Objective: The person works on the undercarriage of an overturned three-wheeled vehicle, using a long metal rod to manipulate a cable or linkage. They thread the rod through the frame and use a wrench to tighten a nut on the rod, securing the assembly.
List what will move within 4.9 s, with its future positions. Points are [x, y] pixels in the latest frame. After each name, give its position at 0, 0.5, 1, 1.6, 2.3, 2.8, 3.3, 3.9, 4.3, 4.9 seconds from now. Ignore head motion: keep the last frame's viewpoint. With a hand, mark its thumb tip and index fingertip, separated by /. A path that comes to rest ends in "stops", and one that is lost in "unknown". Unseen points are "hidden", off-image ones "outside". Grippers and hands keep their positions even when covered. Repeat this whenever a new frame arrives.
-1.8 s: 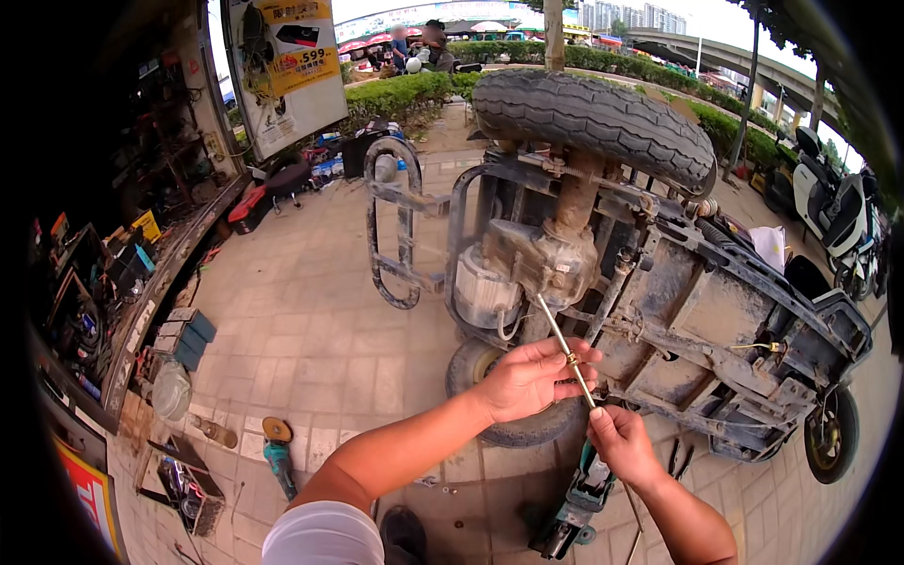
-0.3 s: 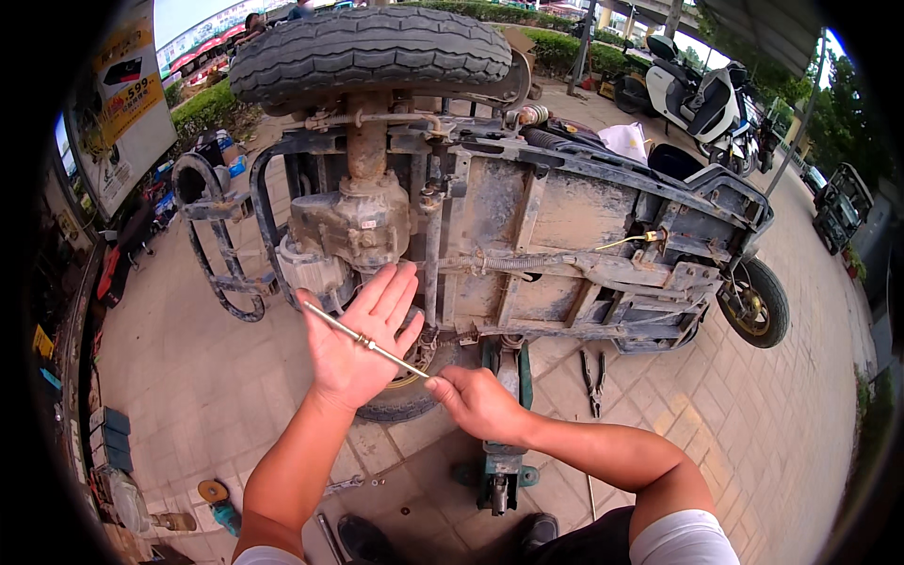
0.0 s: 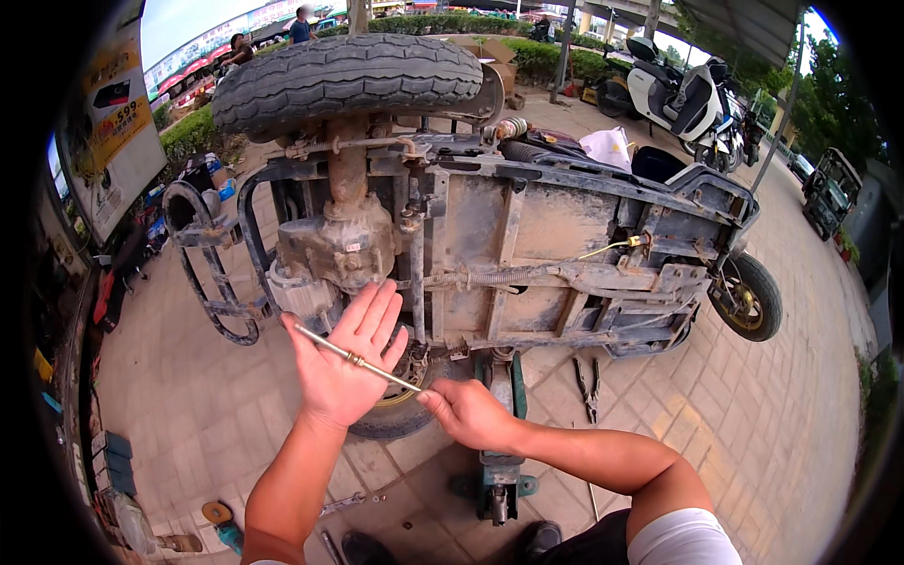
long threaded metal rod: [388, 376] [406, 356] [439, 313] [430, 333] [411, 354] [389, 386] [407, 356] [402, 378] [429, 330] [431, 331]
small brass flange nut: [355, 359] [364, 331] [407, 277] [387, 298] [361, 327] [330, 363] [347, 319] [331, 350] [346, 324] [367, 288]
right hand: [429, 380]/[449, 390] [434, 376]/[452, 387] [450, 363]/[466, 380] [443, 373]/[460, 383] [438, 382]/[458, 393] [434, 384]/[452, 389] [439, 377]/[453, 384] [433, 395]/[454, 398] [447, 373]/[464, 384] [452, 363]/[471, 377]

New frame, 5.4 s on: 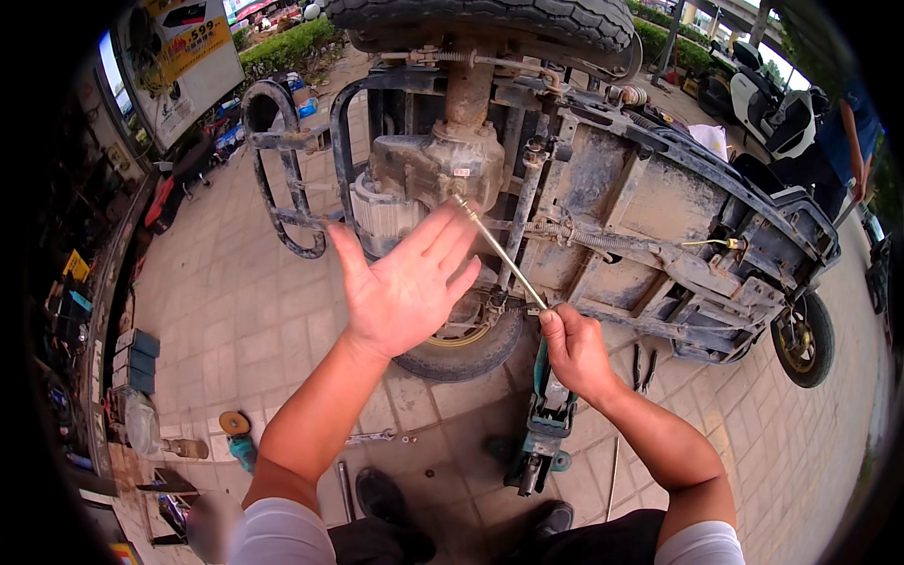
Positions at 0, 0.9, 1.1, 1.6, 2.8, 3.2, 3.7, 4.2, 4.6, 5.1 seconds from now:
long threaded metal rod: [523, 280] [480, 332] [499, 303] [489, 311] [509, 350] [504, 362] [509, 358] [507, 365] stops
small brass flange nut: [466, 209] [396, 285] [428, 244] [423, 248] [437, 277] [446, 283] [432, 275] [426, 275] [420, 275] [410, 282]
left hand: [331, 220]/[458, 204] [319, 217]/[447, 194] [328, 214]/[452, 193] [394, 231]/[419, 233] [444, 291]/[446, 280] [449, 297]/[450, 287] [444, 290]/[447, 279] [435, 288]/[438, 281] [424, 284]/[429, 277] [413, 291]/[418, 282]
right hand: [542, 317]/[552, 338] [516, 348]/[530, 354] [525, 336]/[538, 346] [520, 341]/[527, 354] [525, 369]/[528, 370] [522, 385]/[524, 384] [525, 390]/[529, 391] [526, 396]/[532, 390] [521, 397]/[528, 395] [519, 405]/[522, 396]

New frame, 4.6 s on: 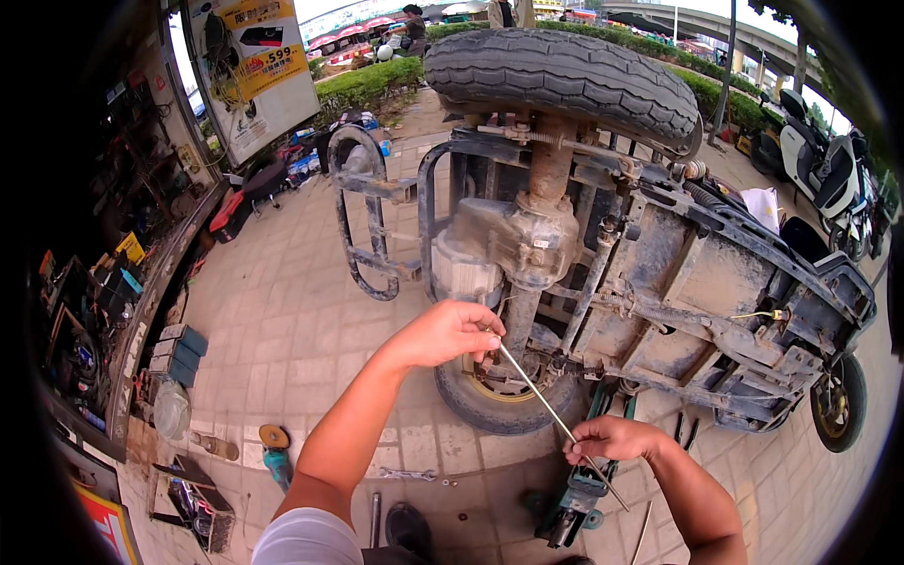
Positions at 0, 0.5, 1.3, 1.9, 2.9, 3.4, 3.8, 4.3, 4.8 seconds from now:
long threaded metal rod: [561, 422] [581, 415] [607, 402] [592, 414] [634, 357] [725, 459] [705, 530] outside outside
long threaded metal rod: [641, 533] [641, 533] [641, 533] [641, 533] [641, 533] [641, 533] [641, 533] [663, 546] [792, 398]
small brass flange nut: [493, 333] [483, 339] [499, 331] [486, 346] [555, 351] [623, 378] [619, 445] [625, 426] [704, 329]
left hand: [496, 342]/[501, 336] [485, 347]/[490, 340] [503, 338]/[504, 332] [488, 350]/[489, 345] [554, 357]/[557, 355] [618, 383]/[621, 383] [618, 442]/[621, 443] [622, 420]/[630, 422] [702, 333]/[708, 330]
right hand: [569, 453]/[575, 452] [565, 461]/[568, 453] [571, 465]/[574, 463] [562, 472]/[560, 466] [608, 485]/[618, 480] [658, 539]/[665, 544] outside [642, 554]/[647, 550] [740, 480]/[744, 462]

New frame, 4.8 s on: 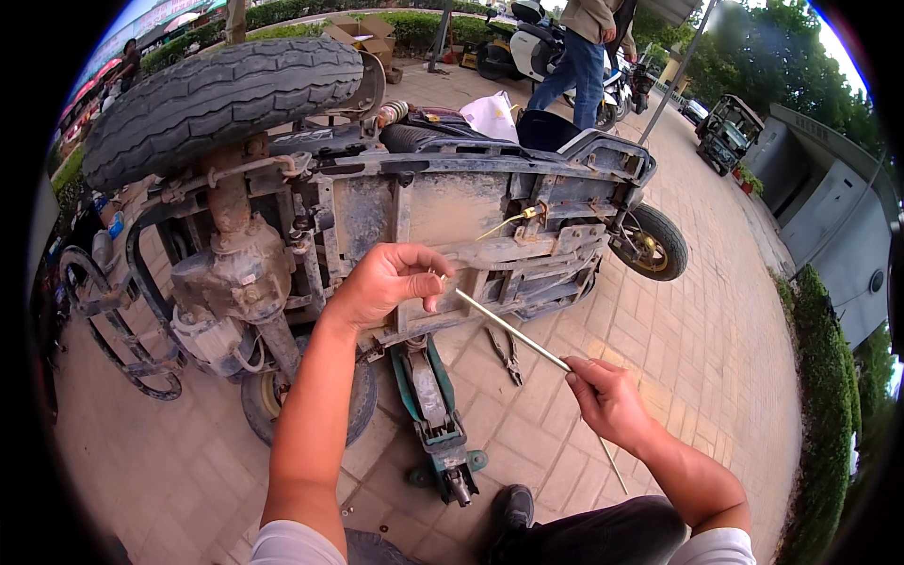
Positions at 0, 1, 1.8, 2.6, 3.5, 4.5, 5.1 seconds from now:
long threaded metal rod: [554, 359] [489, 418] [533, 422] [471, 414] [418, 465] [403, 477] [417, 446]
small brass flange nut: [444, 278] [398, 290] [411, 292] [387, 299] [394, 297] [397, 298] [408, 283]
left hand: [443, 284]/[450, 276] [397, 300]/[406, 286] [409, 293]/[411, 293] [385, 310]/[395, 293] [399, 315]/[409, 300] [401, 319]/[411, 300] [406, 261]/[410, 257]
right hand: [573, 379]/[566, 363] [526, 393]/[546, 387] [526, 376]/[542, 372] [514, 382]/[520, 395] [512, 380]/[522, 389] [507, 381]/[526, 382] [510, 369]/[526, 380]

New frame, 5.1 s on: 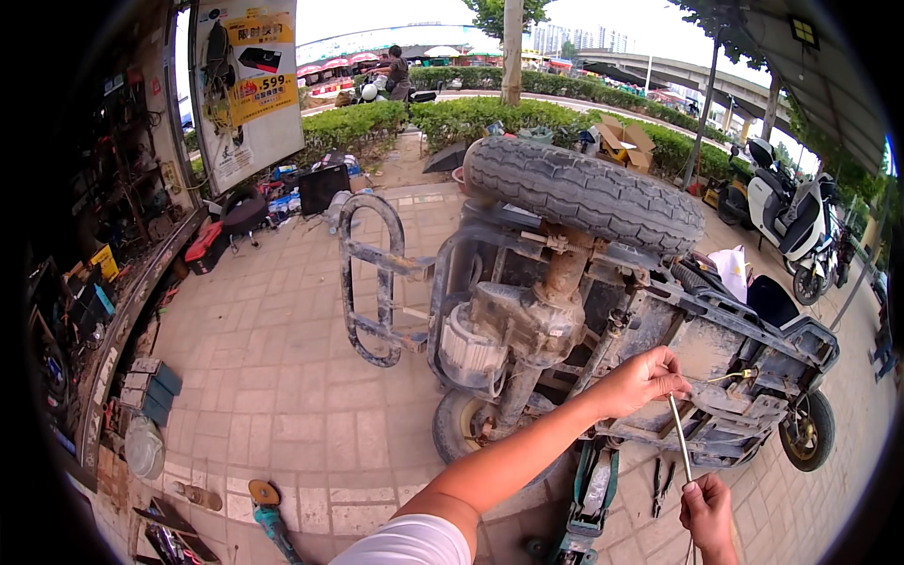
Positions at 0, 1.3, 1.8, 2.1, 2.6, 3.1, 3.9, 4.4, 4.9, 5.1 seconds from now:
small brass flange nut: [670, 391] [681, 394] [674, 396] [673, 393] [670, 395] [668, 393] [639, 387] [641, 395] [650, 397] [653, 399]
left hand: [678, 376]/[677, 374] [684, 385]/[684, 388] [682, 389]/[675, 390] [682, 387]/[671, 389] [680, 389]/[671, 389] [677, 386]/[667, 388] [636, 396]/[643, 384] [635, 404]/[645, 389] [645, 403]/[656, 390] [645, 404]/[654, 390]
right hand: [689, 483]/[693, 496] [693, 482]/[699, 492] [684, 485]/[697, 489] [689, 481]/[697, 490] [685, 482]/[692, 491] [682, 480]/[686, 495] [664, 495]/[674, 499] [668, 496]/[668, 503] [673, 490]/[671, 498] [671, 495]/[665, 507]

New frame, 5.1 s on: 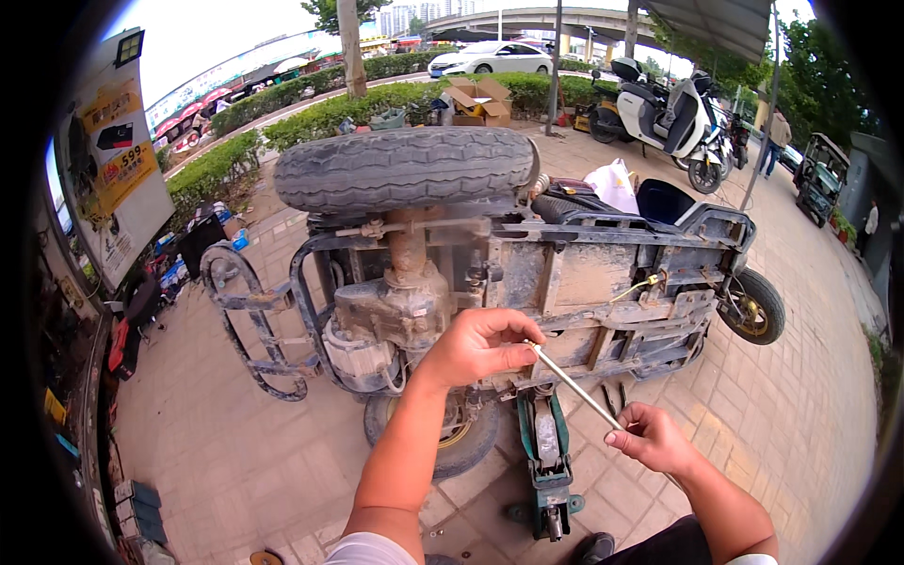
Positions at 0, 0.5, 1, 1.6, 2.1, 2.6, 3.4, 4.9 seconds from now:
long threaded metal rod: [612, 421] [605, 417] [612, 417] [607, 416] [607, 426] [589, 401] [577, 387] [559, 419]
small brass flange nut: [535, 347] [537, 345] [544, 331] [539, 327] [526, 325] [494, 307] [477, 284] [464, 355]
left hand: [528, 356]/[534, 338] [536, 357]/[542, 340] [551, 350]/[556, 333] [545, 346]/[549, 330] [522, 347]/[526, 331] [472, 304]/[490, 316] [373, 271]/[438, 226] [362, 279]/[451, 220]
right hand: [610, 431]/[612, 442] [610, 427]/[612, 435] [620, 424]/[626, 432] [617, 429]/[624, 427] [615, 423]/[615, 433] [601, 415]/[591, 431] [600, 419]/[602, 425] [588, 433]/[587, 443]

